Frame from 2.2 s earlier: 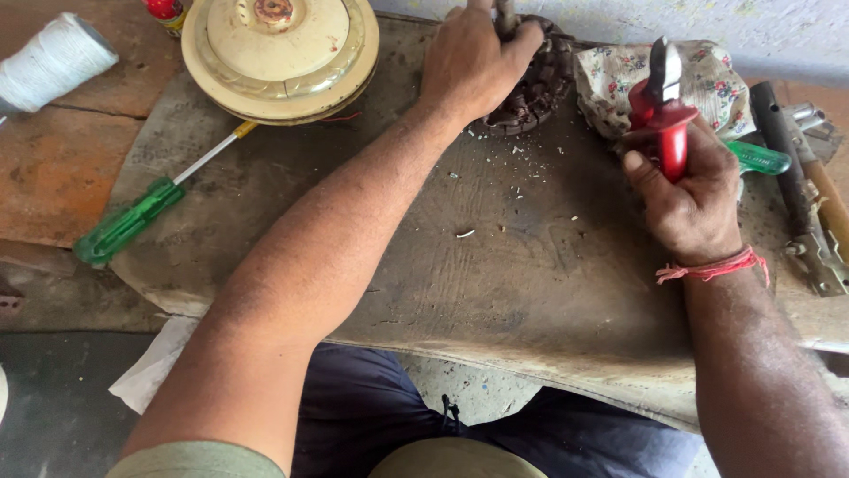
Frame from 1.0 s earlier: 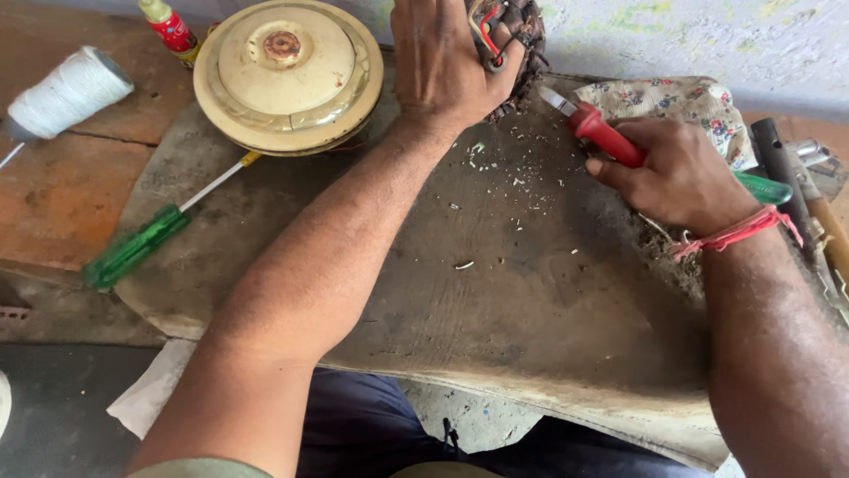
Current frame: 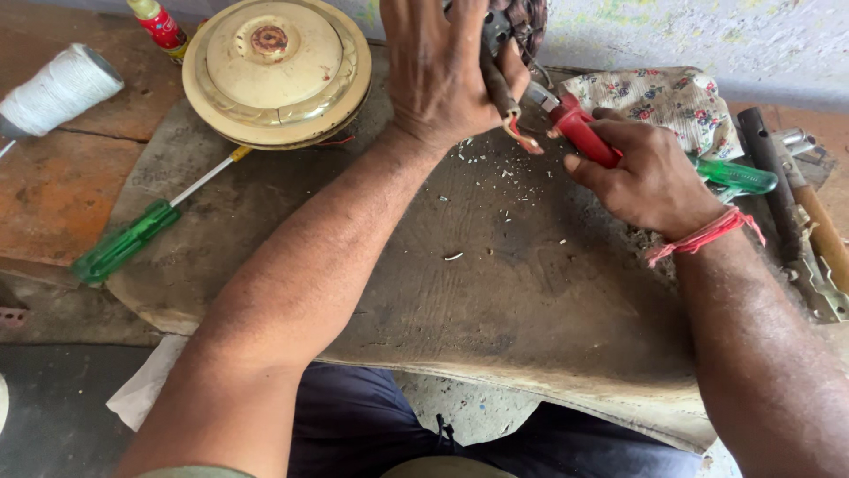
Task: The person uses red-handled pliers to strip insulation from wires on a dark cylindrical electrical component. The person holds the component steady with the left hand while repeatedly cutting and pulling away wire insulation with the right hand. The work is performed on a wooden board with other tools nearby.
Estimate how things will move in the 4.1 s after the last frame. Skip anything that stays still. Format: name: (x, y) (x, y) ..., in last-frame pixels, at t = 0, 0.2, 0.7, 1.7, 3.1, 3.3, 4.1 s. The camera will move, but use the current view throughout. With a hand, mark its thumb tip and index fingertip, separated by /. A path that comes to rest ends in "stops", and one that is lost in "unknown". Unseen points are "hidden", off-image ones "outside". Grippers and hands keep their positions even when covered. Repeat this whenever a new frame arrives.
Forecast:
dark fan motor stator with wires: (499, 27) (504, 27) (491, 39) (494, 42) (487, 41) (482, 53) (492, 41)
left hand: (504, 42)/outside (510, 50)/outside (503, 43)/(479, 7) (491, 32)/outside (477, 29)/(453, 4) (476, 20)/(448, 3) (498, 41)/outside
right hand: (574, 163)/(581, 138) (578, 164)/(582, 128) (566, 161)/(576, 132) (575, 167)/(584, 152) (558, 139)/(588, 118) (559, 141)/(588, 117) (567, 166)/(575, 139)

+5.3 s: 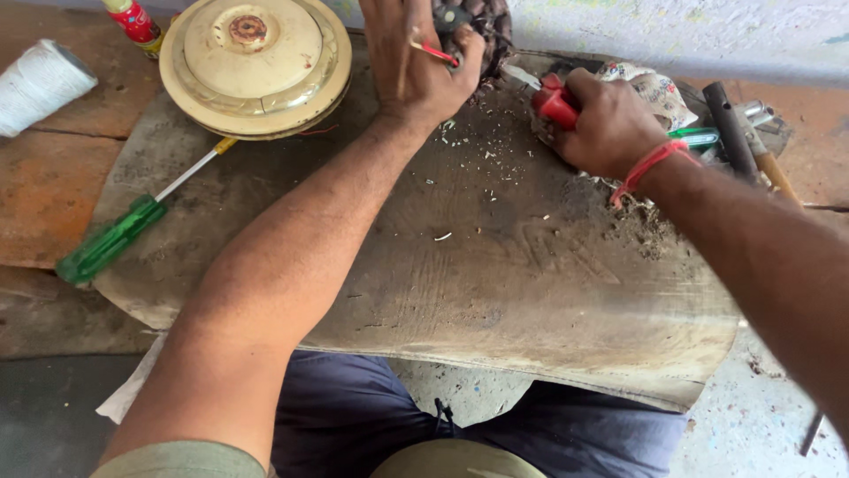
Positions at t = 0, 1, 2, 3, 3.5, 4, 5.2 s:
red-handled cutting pliers: (552, 101) (554, 114) (558, 147) (578, 64) (565, 72) (560, 75) (633, 61)
dark fan motor stator with wires: (467, 32) (467, 50) (479, 60) stops
floral cloth rag: (645, 93) (630, 78) (581, 129) stops
right hand: (573, 132)/(573, 112) (582, 148)/(574, 109) (551, 210)/(568, 159) (622, 85)/(601, 49) (611, 93)/(590, 47) (596, 96)/(580, 54) (607, 93)/(635, 91)

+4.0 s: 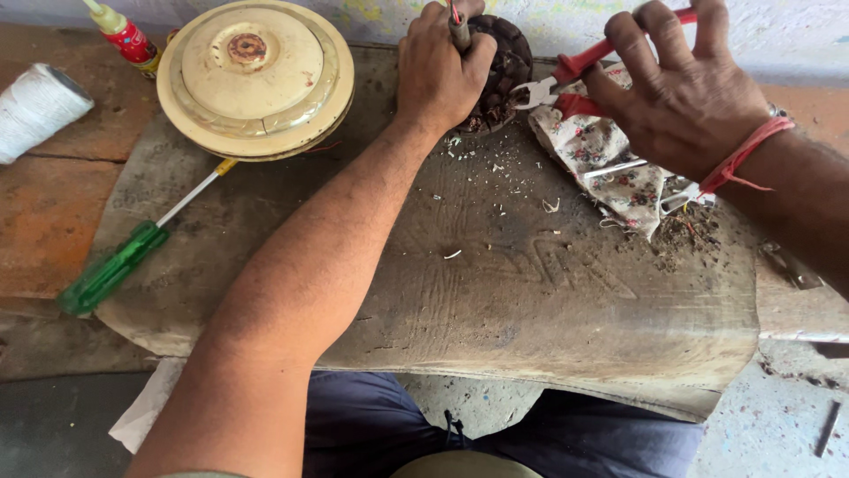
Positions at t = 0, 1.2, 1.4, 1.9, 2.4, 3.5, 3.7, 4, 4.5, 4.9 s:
red-handled cutting pliers: (573, 86) (647, 70) (639, 55) (617, 114) (629, 109) (576, 108) (573, 111) (575, 111) (579, 120) (575, 123)
dark fan motor stator with wires: (487, 72) (490, 73) (494, 73) (492, 75) (496, 43) (497, 35) (504, 37) (521, 33) (494, 46) (490, 48)
floral cloth rag: (604, 157) (604, 157) (604, 157) (604, 157) (604, 157) (649, 76) (646, 77) (658, 86) (634, 102) (628, 103)
left hand: (478, 39)/(477, 10) (483, 36)/(478, 6) (493, 27)/(484, 9) (498, 38)/(479, 27) (510, 45)/outside (498, 47)/outside (502, 52)/outside (533, 61)/outside (507, 56)/outside (488, 56)/outside
right hand: (611, 108)/(594, 64) (620, 103)/(650, 100) (634, 91)/(669, 73) (595, 143)/(611, 124) (612, 124)/(620, 124) (590, 148)/(609, 125) (582, 152)/(603, 126) (570, 155)/(597, 117) (574, 146)/(591, 126) (575, 162)/(578, 125)

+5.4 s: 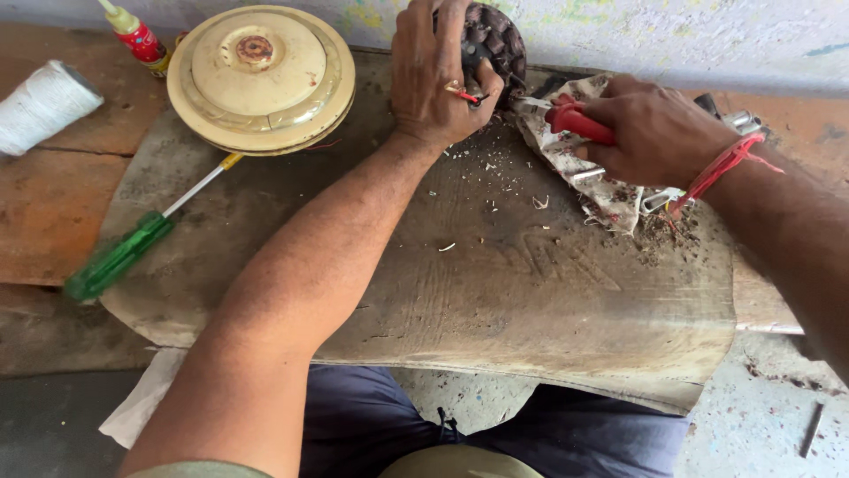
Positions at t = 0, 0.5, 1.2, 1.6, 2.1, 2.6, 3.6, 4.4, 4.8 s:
red-handled cutting pliers: (569, 118) (567, 126) (566, 124) (568, 124) (555, 135) (557, 129) (562, 127) (566, 132) (565, 134)
floral cloth rag: (593, 159) (593, 165) (609, 105) (608, 101) (611, 106) (607, 99) stops
left hand: (481, 64)/outside (485, 59)/outside (476, 60)/outside (475, 56)/outside (477, 59)/outside (483, 61)/outside (493, 62)/outside (474, 56)/(478, 3) (479, 58)/outside
right hand: (577, 153)/(580, 129) (572, 164)/(592, 123) (598, 163)/(594, 123) (589, 155)/(599, 110) (557, 177)/(576, 157) (567, 168)/(588, 153) (574, 164)/(596, 148) (597, 167)/(597, 116) (575, 169)/(584, 142)

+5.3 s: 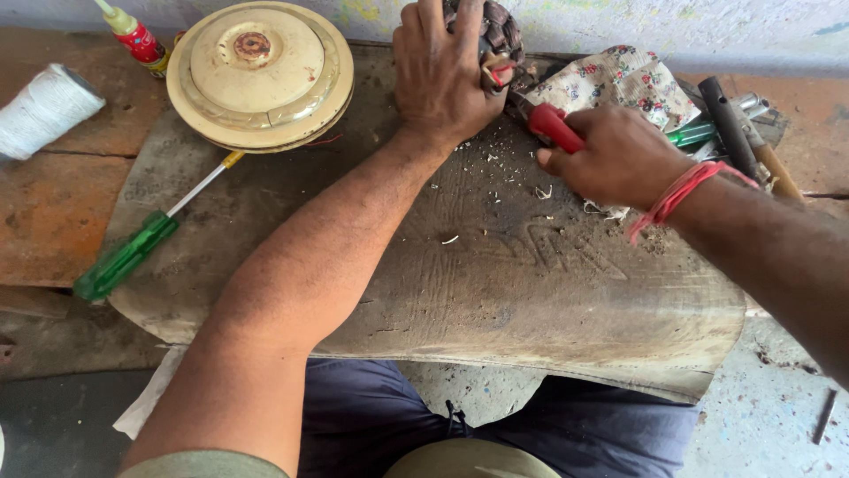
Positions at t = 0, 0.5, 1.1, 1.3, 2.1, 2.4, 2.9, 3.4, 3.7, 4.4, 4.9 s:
red-handled cutting pliers: (550, 123) (568, 115) (607, 150) (603, 155) (590, 117) (577, 124) (573, 127) (561, 127) (563, 128) (565, 118) (561, 114)
left hand: (499, 49)/outside (479, 48)/outside (473, 40)/outside (476, 41)/outside (484, 48)/outside (488, 49)/outside (495, 53)/outside (498, 56)/outside (489, 56)/outside (501, 57)/outside (489, 39)/outside
right hand: (543, 161)/(567, 152) (571, 151)/(579, 124) (606, 182)/(623, 157) (609, 192)/(631, 167) (593, 156)/(603, 141) (580, 162)/(585, 134) (602, 165)/(591, 137) (590, 160)/(587, 158) (573, 158)/(591, 139) (577, 146)/(586, 135) (585, 142)/(586, 122)

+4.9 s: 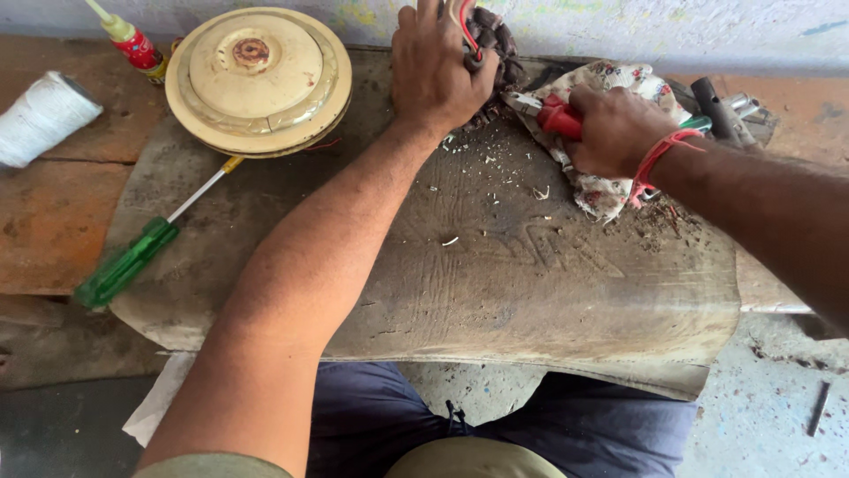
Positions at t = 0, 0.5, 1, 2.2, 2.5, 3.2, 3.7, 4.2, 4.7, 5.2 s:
red-handled cutting pliers: (556, 116) (554, 119) (566, 120) (584, 75) (570, 76) (568, 91) (571, 90) (565, 95) stops
floral cloth rag: (608, 85) (604, 84) (593, 98) (582, 138) (582, 138) (583, 141) (581, 149) (574, 157) (565, 148) (568, 151)
left hand: (484, 44)/outside (481, 43)/(472, 8) (482, 41)/(482, 10) (471, 33)/(459, 48) (475, 34)/(456, 47) (480, 31)/(467, 38) (463, 13)/(445, 29) (470, 23)/(443, 12) (476, 26)/(450, 16) (476, 26)/(452, 28)
right hand: (580, 143)/(581, 124) (563, 137)/(585, 107) (571, 155)/(590, 146) (609, 98)/(607, 62) (616, 104)/(593, 63) (602, 120)/(578, 86) (615, 134)/(596, 91) (597, 148)/(577, 85) (591, 148)/(566, 75) (591, 141)/(578, 97)

